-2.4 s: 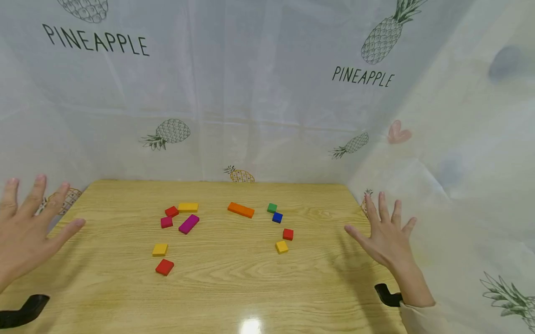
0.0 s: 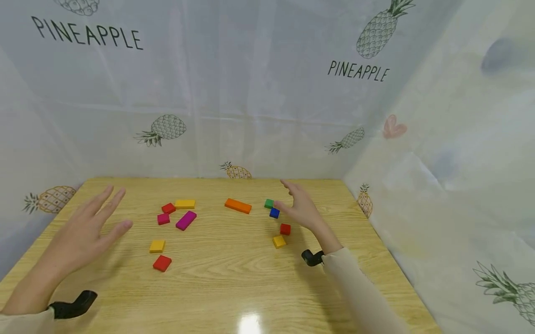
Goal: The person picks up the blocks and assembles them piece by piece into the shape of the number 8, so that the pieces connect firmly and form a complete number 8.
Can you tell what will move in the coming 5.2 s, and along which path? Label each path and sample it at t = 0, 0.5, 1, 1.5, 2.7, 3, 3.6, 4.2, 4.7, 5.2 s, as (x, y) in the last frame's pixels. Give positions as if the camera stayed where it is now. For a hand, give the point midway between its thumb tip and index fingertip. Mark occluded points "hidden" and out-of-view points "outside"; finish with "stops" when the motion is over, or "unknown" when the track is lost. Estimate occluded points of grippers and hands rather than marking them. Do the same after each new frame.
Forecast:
left hand: (122, 208) (133, 210) (141, 210) (143, 209) (157, 213) (159, 216) stops
right hand: (278, 192) (262, 196) (254, 198) (249, 200) (246, 206) stops

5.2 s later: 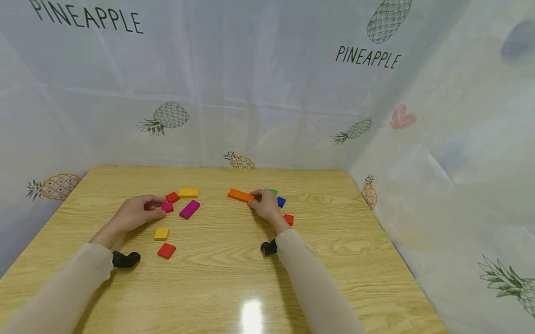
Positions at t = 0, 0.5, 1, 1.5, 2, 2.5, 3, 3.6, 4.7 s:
long orange block: (241, 195) (241, 195) (240, 198) (239, 202) (238, 207) (236, 211) (235, 215) (234, 220) (234, 222)
right hand: (248, 200) (248, 201) (248, 202) (247, 206) (246, 210) (245, 214) (245, 218) (243, 223) (243, 225)

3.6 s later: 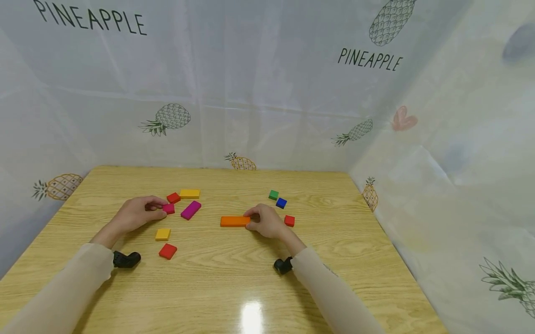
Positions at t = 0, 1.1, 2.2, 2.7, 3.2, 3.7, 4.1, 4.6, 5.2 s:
pink square block: (168, 209) (168, 209) (171, 212) (176, 217) (184, 222) (199, 229) (205, 229) (209, 224) (213, 219)
purple rectangular block: (191, 210) (191, 210) (191, 210) (193, 210) (196, 212) (199, 212) (199, 212) (200, 209) (201, 205)
left hand: (164, 211) (164, 211) (167, 214) (173, 220) (180, 224) (195, 231) (202, 231) (205, 226) (209, 222)

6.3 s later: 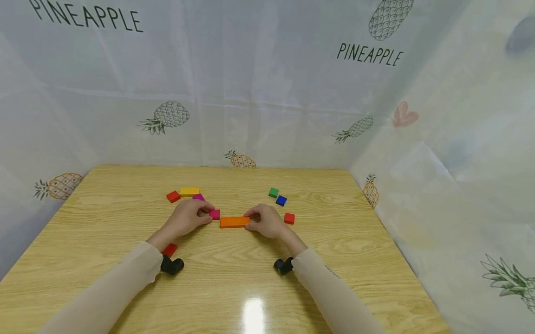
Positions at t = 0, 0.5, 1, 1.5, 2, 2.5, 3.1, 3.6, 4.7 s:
left hand: (211, 216) (212, 216) (212, 216) (212, 216) (211, 216) (196, 201) (170, 205) (161, 220) (160, 235)

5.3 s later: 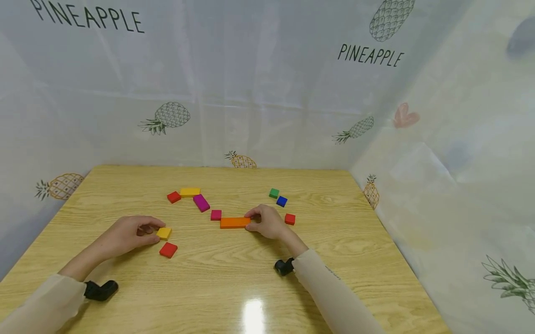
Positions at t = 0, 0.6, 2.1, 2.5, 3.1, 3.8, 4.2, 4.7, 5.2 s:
yellow square block: (164, 233) (165, 233) (184, 233) (192, 233) (203, 235) (212, 233) stops
left hand: (160, 236) (160, 236) (179, 236) (188, 237) (199, 238) (209, 236) stops

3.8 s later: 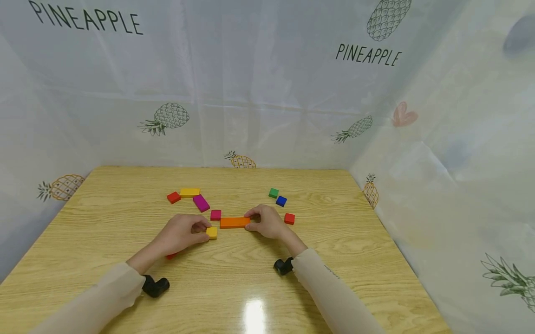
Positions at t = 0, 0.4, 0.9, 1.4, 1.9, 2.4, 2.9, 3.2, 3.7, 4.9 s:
right hand: (245, 224) (244, 224) (244, 224) (244, 224) (244, 224) (244, 224) (245, 224) (245, 224) (245, 222) (287, 200)

